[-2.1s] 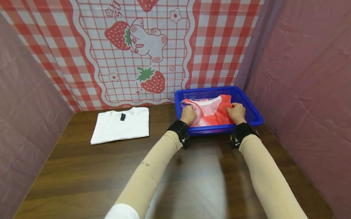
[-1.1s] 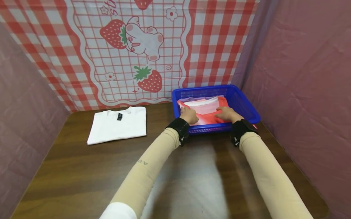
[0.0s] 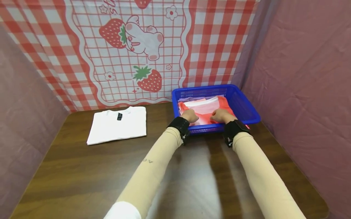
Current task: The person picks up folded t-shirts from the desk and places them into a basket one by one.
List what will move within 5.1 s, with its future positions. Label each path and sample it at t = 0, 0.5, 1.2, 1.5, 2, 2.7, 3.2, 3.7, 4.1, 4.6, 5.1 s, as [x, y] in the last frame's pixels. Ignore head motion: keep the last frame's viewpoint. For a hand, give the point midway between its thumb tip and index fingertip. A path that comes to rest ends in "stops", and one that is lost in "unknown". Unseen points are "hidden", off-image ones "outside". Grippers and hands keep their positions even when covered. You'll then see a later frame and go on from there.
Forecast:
folded white t-shirt: [118, 125] [118, 125] [118, 125] [118, 125] [118, 125] [118, 125] [118, 125] [119, 124] [119, 124] [118, 130] [120, 141]
left hand: [198, 118] [202, 109] [177, 107] [160, 110] [125, 118] [91, 142] [92, 138] [93, 140] [93, 141] [95, 145] [94, 159]
right hand: [213, 117] [212, 109] [185, 107] [170, 112] [154, 127] [152, 131] [150, 130] [147, 131] [148, 133] [148, 138] [152, 148]

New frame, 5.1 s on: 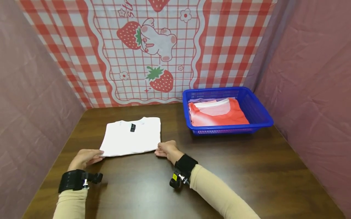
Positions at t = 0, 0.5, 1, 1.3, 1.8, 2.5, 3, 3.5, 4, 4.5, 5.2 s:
folded white t-shirt: [132, 137] [131, 137] [132, 139] [135, 146] [138, 156] [140, 156] [159, 166] [179, 175] [180, 175] [181, 170] [190, 152]
left hand: [107, 153] [108, 143] [108, 141] [111, 148] [114, 156] [118, 145] [134, 152] [152, 161] [156, 158] [155, 151] [161, 142]
right hand: [162, 147] [162, 136] [163, 139] [167, 145] [171, 152] [171, 141] [188, 148] [208, 154] [206, 154] [209, 150] [224, 141]

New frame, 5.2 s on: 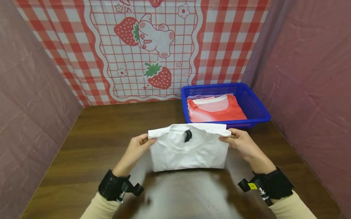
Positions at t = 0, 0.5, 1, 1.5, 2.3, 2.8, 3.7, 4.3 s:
folded white t-shirt: [189, 148] [204, 132] [220, 110] [229, 97] [226, 103] [224, 106] [218, 109] [216, 109]
left hand: [160, 138] [174, 121] [189, 98] [201, 85] [204, 94] [203, 97] [204, 100] [200, 101]
right hand: [223, 136] [238, 121] [256, 96] [263, 83] [255, 91] [250, 95] [237, 101] [240, 101]

